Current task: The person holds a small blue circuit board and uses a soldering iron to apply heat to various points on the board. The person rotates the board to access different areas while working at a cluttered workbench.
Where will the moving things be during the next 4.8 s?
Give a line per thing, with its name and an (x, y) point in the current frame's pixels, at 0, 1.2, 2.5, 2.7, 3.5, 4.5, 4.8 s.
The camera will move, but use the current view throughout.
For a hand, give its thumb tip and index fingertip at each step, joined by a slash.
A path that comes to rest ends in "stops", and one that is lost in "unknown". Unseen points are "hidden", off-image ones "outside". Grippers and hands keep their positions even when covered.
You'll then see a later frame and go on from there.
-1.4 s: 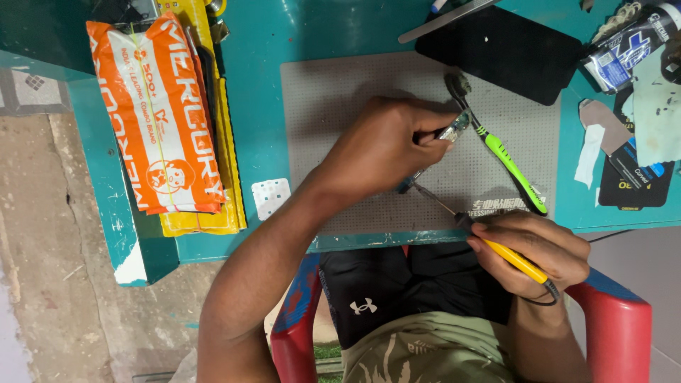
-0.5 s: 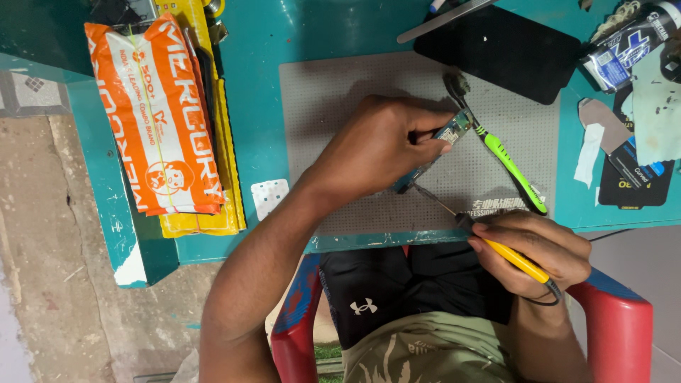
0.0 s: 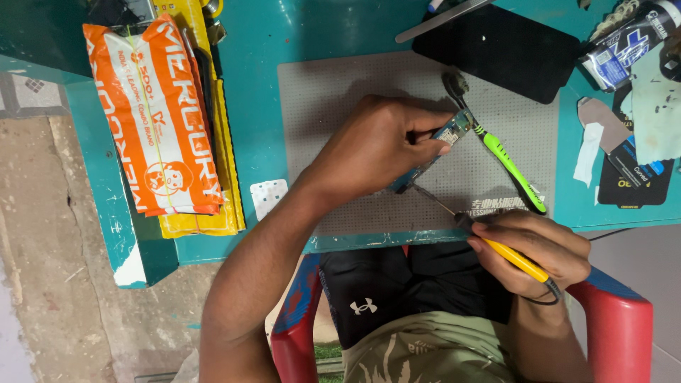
small blue circuit board: (435, 152) (436, 152) (432, 95) (410, 107) (409, 200) stops
yellow-handled soldering iron: (491, 242) (492, 240) (544, 232) (547, 239) (499, 263) (490, 244) (491, 244)
left hand: (447, 147)/(457, 116) (447, 146)/(458, 116) (436, 95)/(418, 72) (413, 107)/(397, 87) (398, 207)/(387, 202) (404, 203)/(393, 203) (405, 202)/(392, 204)
right hand: (468, 232)/(485, 223) (470, 233)/(486, 222) (536, 228)/(545, 219) (541, 234)/(546, 226) (489, 258)/(504, 250) (478, 232)/(492, 228) (479, 228)/(492, 227)

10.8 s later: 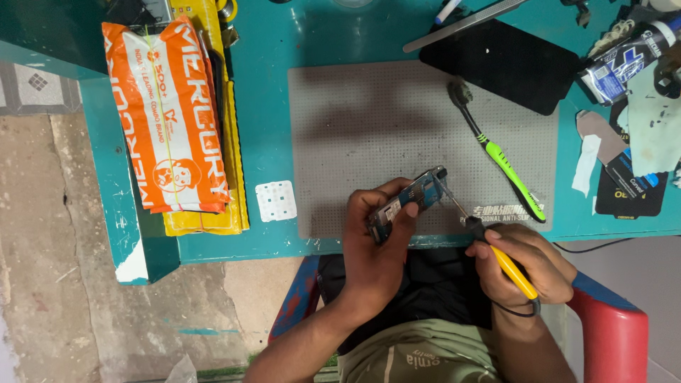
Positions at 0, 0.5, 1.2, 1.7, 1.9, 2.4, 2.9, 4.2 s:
small blue circuit board: (408, 202) (388, 200) (420, 171) (423, 168) (425, 166) (426, 165) (427, 165) (424, 159)
yellow-handled soldering iron: (492, 245) (513, 249) (508, 269) (501, 266) (501, 263) (501, 262) (499, 259) (504, 253)
left hand: (411, 210)/(394, 209) (385, 203)/(374, 193) (412, 156)/(427, 141) (415, 150)/(430, 143) (417, 145)/(434, 145) (419, 146)/(435, 148) (420, 148)/(435, 138) (420, 148)/(420, 125)
right hand: (479, 233)/(491, 231) (508, 250)/(515, 238) (507, 270)/(516, 259) (495, 267)/(506, 257) (497, 260)/(506, 253) (493, 259)/(505, 253) (491, 256)/(500, 247) (498, 251)/(505, 241)

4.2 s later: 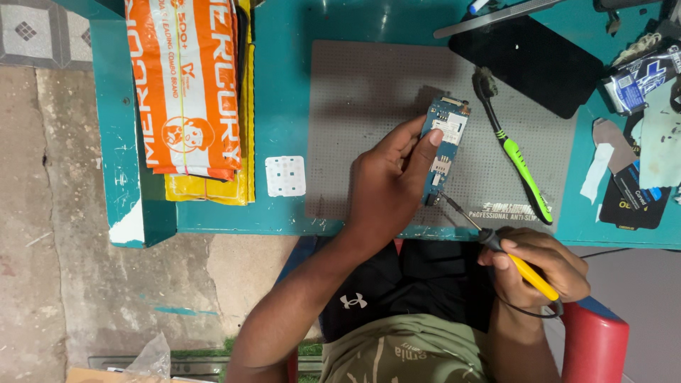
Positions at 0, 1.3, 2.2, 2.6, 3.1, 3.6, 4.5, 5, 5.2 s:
left hand: (441, 138)/(441, 116) (431, 137)/(432, 122) (431, 139)/(433, 126) (431, 143)/(434, 128) (430, 142)/(433, 127) (428, 142)/(431, 126) stops

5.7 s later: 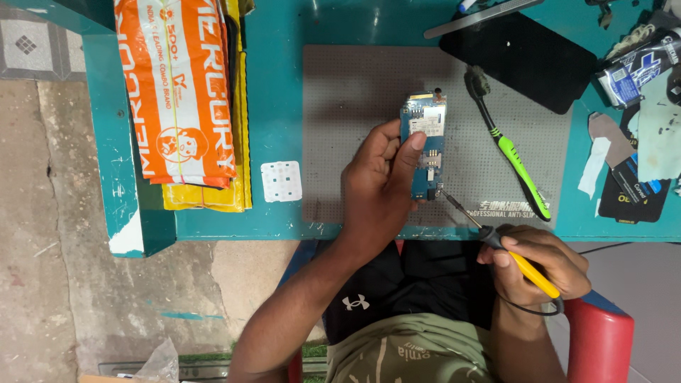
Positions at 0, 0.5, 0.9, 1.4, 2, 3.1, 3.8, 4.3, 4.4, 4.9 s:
small blue circuit board: (425, 146) (423, 147) (419, 145) (411, 150) (407, 174) stops
yellow-handled soldering iron: (508, 250) (509, 247) (510, 248) (529, 244) (499, 248) (466, 242) (465, 240) stops
left hand: (420, 142)/(422, 129) (425, 145)/(421, 128) (425, 145)/(418, 127) (418, 148)/(404, 130) (412, 171)/(402, 165) (417, 175)/(386, 171) (418, 175)/(390, 173) stops
right hand: (501, 246)/(509, 240) (501, 245)/(510, 236) (503, 246)/(513, 238) (531, 251)/(537, 236) (491, 240)/(505, 236) (457, 233)/(471, 232) (453, 229)/(470, 229) stops

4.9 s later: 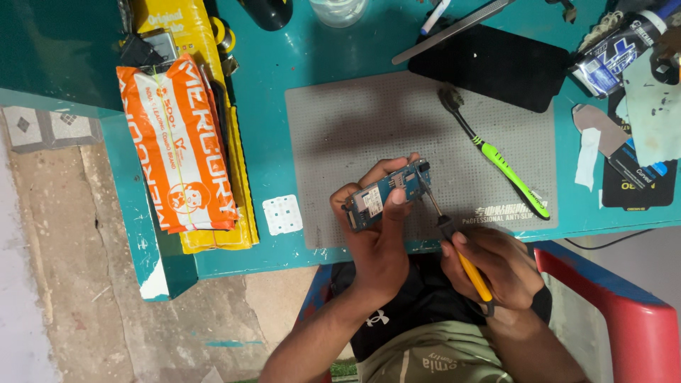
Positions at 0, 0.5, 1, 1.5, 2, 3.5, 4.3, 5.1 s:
small blue circuit board: (387, 194) (387, 194) (389, 194) (388, 194) (391, 196) (417, 210) (412, 206) (408, 204)
left hand: (398, 196)/(374, 195) (400, 196)/(374, 197) (399, 195)/(375, 195) (400, 195)/(374, 196) (403, 198)/(379, 199) (440, 221)/(416, 217) (419, 205)/(408, 210) (416, 204)/(403, 209)

